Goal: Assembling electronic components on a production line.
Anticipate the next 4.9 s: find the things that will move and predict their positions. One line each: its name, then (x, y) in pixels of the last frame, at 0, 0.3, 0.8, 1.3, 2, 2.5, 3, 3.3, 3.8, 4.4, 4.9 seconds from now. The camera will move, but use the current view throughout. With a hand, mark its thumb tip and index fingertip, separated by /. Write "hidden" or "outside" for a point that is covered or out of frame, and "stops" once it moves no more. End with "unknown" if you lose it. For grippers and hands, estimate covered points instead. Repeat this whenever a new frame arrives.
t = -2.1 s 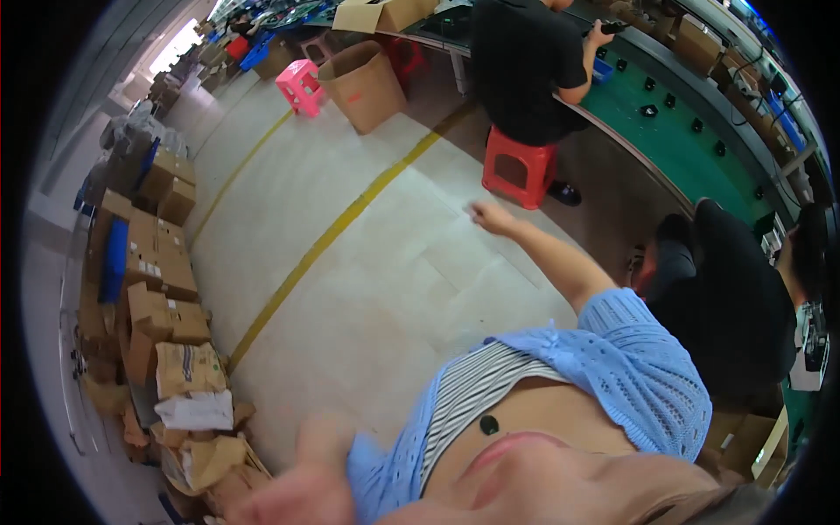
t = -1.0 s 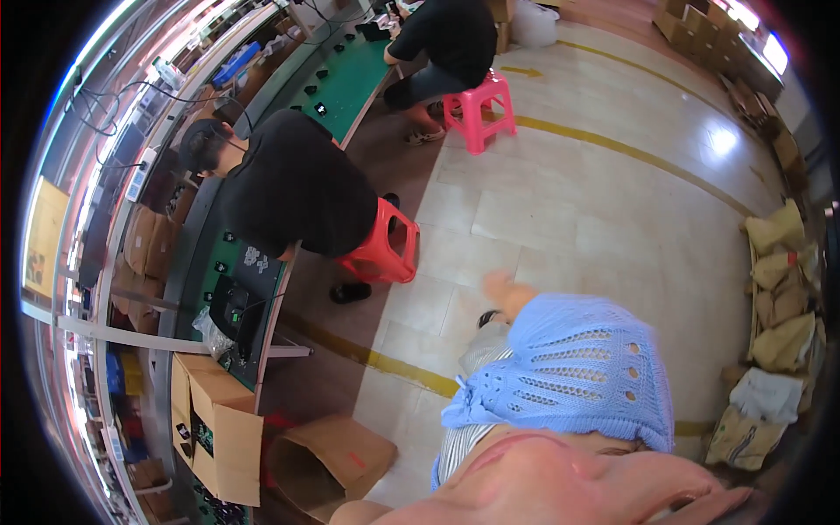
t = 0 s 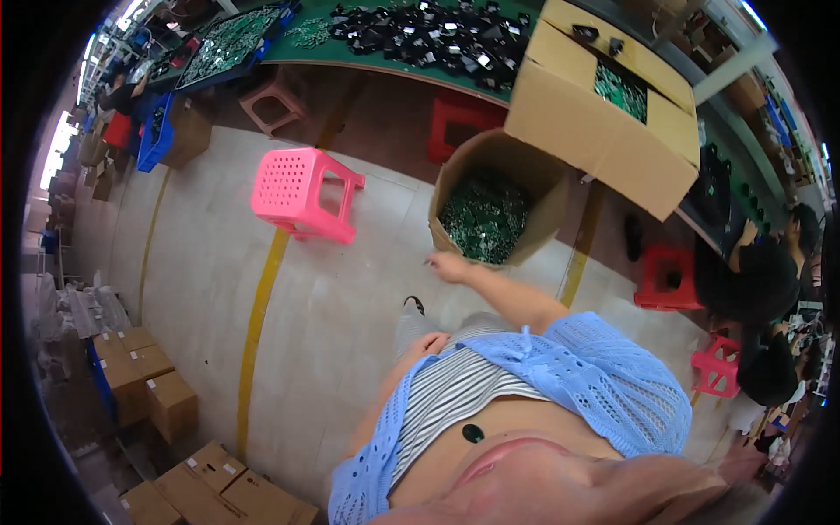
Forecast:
black plastic housing: hidden hidden outside outside (329, 5) (319, 5) (315, 14) (316, 1) outside outside outside
left hand: (446, 336)/(450, 334) (415, 252)/(418, 248) (286, 109)/(289, 107) outside (336, 13)/(336, 13) (323, 12)/(325, 21) (324, 22)/(328, 28) (328, 9)/(334, 13) outside outside outside
right hand: (434, 266)/(427, 262) (398, 217)/(394, 212) (343, 75)/(342, 74) (342, 33)/(345, 32) (318, 41)/(320, 40) (327, 33)/(332, 32) outside outside (325, 4)/(329, 1) outside outside

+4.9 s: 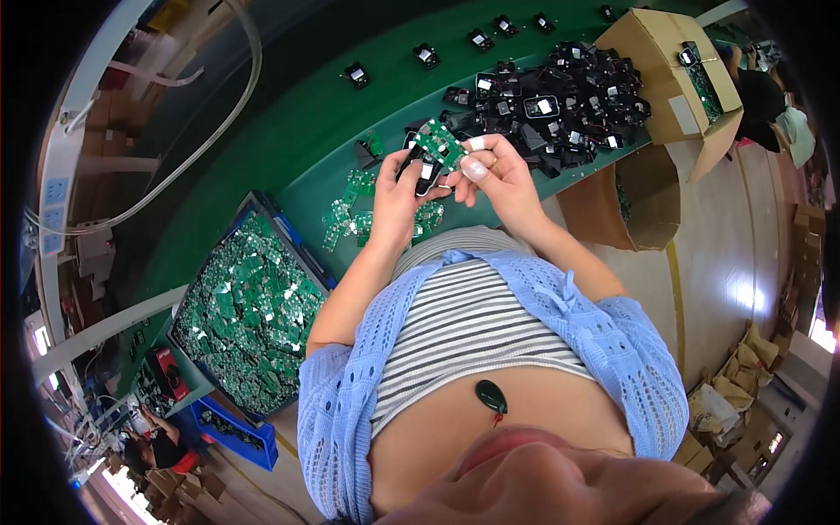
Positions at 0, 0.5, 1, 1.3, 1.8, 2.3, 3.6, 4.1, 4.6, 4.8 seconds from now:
black plastic housing: (420, 168) (428, 216) (432, 213) (417, 195) (411, 203) (411, 210) (408, 209) (400, 209) stops
small green circuit board: (440, 143) (462, 173) (435, 170) (454, 168) (434, 189) (426, 196) (430, 207) (417, 200) stops
left hand: (416, 158)/(420, 151) (427, 208)/(435, 192) (428, 206)/(431, 194) (409, 189)/(416, 184) (412, 189)/(417, 181) (423, 195)/(421, 185) (426, 209)/(422, 192) (412, 209)/(400, 176) (416, 212)/(407, 178) (416, 212)/(406, 179)
right hand: (472, 159)/(467, 146) (483, 161)/(471, 154) (452, 174)/(448, 174) (475, 169)/(466, 163) (453, 185)/(447, 180) (444, 197)/(440, 182) (438, 198)/(442, 189) (439, 202)/(438, 191) (448, 209)/(438, 198) (448, 210)/(440, 199)

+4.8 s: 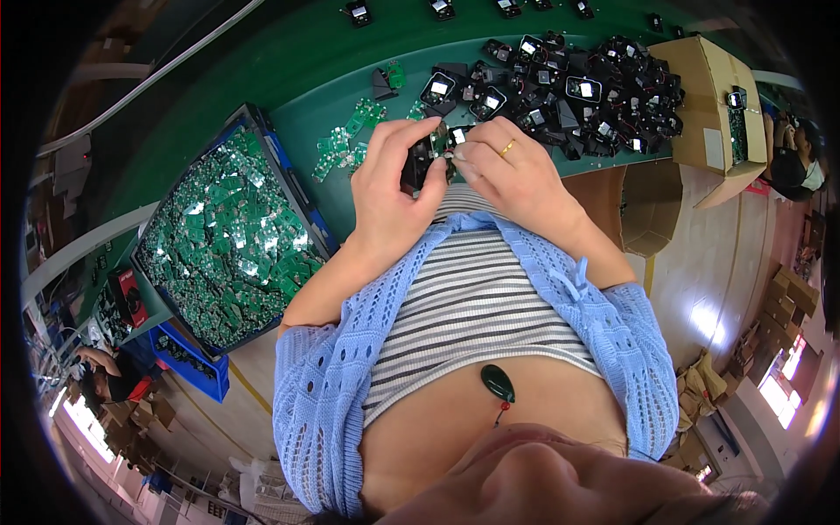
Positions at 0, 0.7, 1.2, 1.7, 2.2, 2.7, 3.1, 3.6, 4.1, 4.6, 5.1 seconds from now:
black plastic housing: (421, 160) (421, 163) (422, 162) (419, 157) (422, 154) (420, 114) (410, 127) (434, 118) (384, 119) (344, 124) (337, 118)
small green circuit board: (442, 147) (445, 149) (445, 151) (440, 148) (438, 134) (429, 142) (424, 147) (442, 133) (387, 123) (344, 129) (337, 120)
left hand: (439, 161)/(440, 122) (440, 161)/(439, 123) (442, 163)/(437, 126) (439, 159)/(434, 126) (425, 149)/(423, 124) (414, 123)/(419, 113) (414, 136)/(416, 110) (430, 141)/(423, 110) (393, 140)/(383, 113) (357, 130)/(356, 116) (351, 119)/(349, 106)
right hand: (474, 167)/(471, 153) (476, 170)/(471, 156) (473, 168)/(475, 157) (454, 153)/(466, 137) (457, 141)/(465, 108) (446, 154)/(431, 144) (445, 164)/(443, 157) (455, 137)/(461, 128) (409, 135)/(405, 125) (373, 134)/(365, 122) (364, 134)/(359, 107)

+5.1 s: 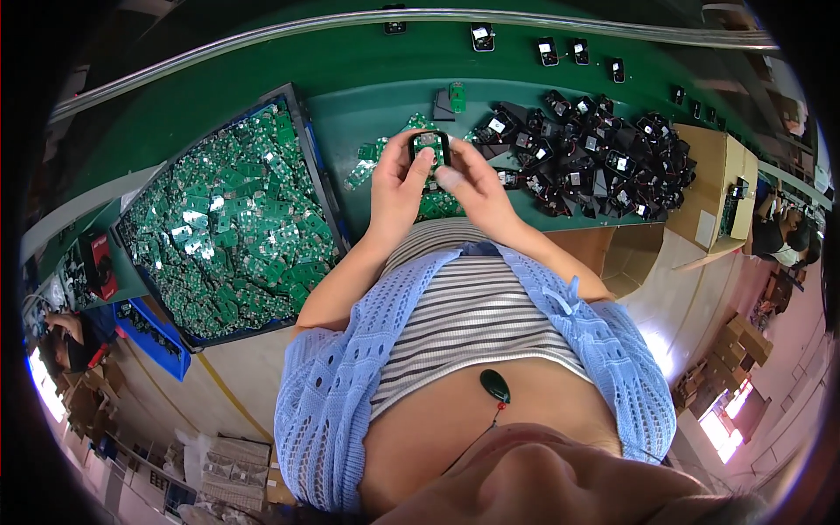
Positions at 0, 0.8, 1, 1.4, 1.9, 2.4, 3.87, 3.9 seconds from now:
black plastic housing: (428, 151) (344, 44) (334, 47) (308, 57) stops
black plastic housing: (395, 22) (399, 24) (390, 36) (398, 113) (393, 143) (360, 145) (458, 215) (461, 217)
small green circuit board: (428, 154) (343, 41) (333, 45) (308, 57) stops
left hand: (433, 151)/(429, 132) (351, 39)/(329, 32) (375, 27)/(361, 8) (389, 102)/(397, 110) (386, 144)/(389, 144) (356, 143)/(356, 140) (440, 189)/(444, 186) (442, 189)/(446, 186)
right hand: (443, 171)/(440, 137) (411, 31)/(421, 30) (410, 34)/(410, 32) (402, 130)/(402, 116) (454, 110)/(467, 92) (443, 125)/(454, 113) (512, 223)/(498, 215) (510, 227)/(493, 218)

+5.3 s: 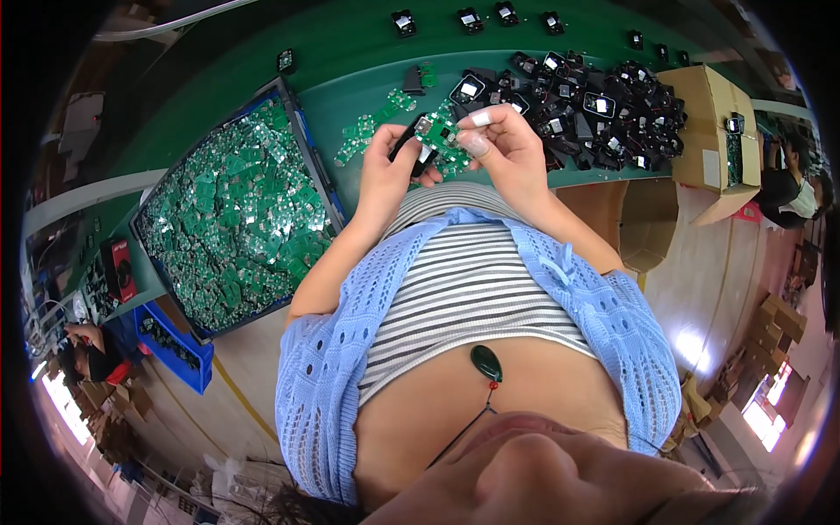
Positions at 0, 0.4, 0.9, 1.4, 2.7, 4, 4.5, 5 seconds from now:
small green circuit board: (442, 140) (437, 145) (436, 141) (432, 143) (424, 126) (433, 124) (419, 129) (428, 135)
left hand: (418, 137)/(419, 137) (422, 138)/(424, 138) (426, 140)/(429, 130) (424, 145)/(428, 128) (424, 146)/(420, 111) (433, 147)/(439, 121) (417, 147)/(414, 118) (420, 153)/(410, 126)
right hand: (466, 137)/(468, 122) (459, 140)/(460, 125) (452, 144)/(457, 133) (449, 145)/(451, 134) (452, 149)/(457, 134) (445, 150)/(459, 140) (437, 143)/(446, 127) (453, 141)/(456, 120)

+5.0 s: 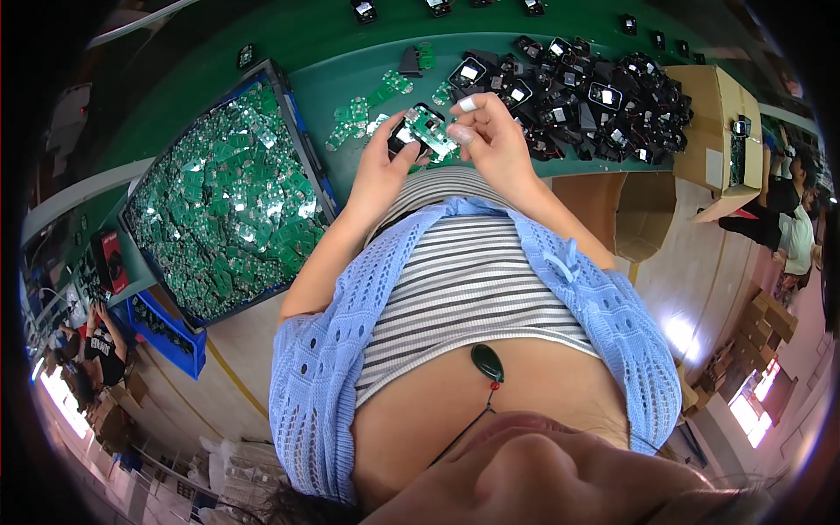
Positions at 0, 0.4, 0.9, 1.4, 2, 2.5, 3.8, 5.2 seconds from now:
black plastic housing: (412, 130) (412, 130) (421, 119) (414, 115) (332, 64) hidden (297, 42) (297, 42)
black plastic housing: (364, 10) (364, 10) (364, 10) (364, 10) (364, 10) (348, 15) (364, 126) (386, 147)
small green circuit board: (428, 133) (412, 155) (426, 126) (417, 118) (332, 64) hidden (297, 42) (297, 42)
small green circuit board: hidden hidden hidden hidden hidden hidden (396, 125) (422, 143)
left hand: (417, 142)/(407, 112) (411, 129)/(413, 117) (407, 123)/(410, 109) (410, 124)/(406, 107) (332, 61)/(331, 58) (336, 24)/(313, 15) (379, 115)/(376, 111) (411, 134)/(411, 115)
right hand: (453, 130)/(456, 109) (442, 153)/(426, 140) (443, 131)/(439, 122) (437, 126)/(433, 116) (376, 39)/(387, 27) (344, 31)/(354, 7) (426, 132)/(424, 112) (435, 131)/(440, 125)

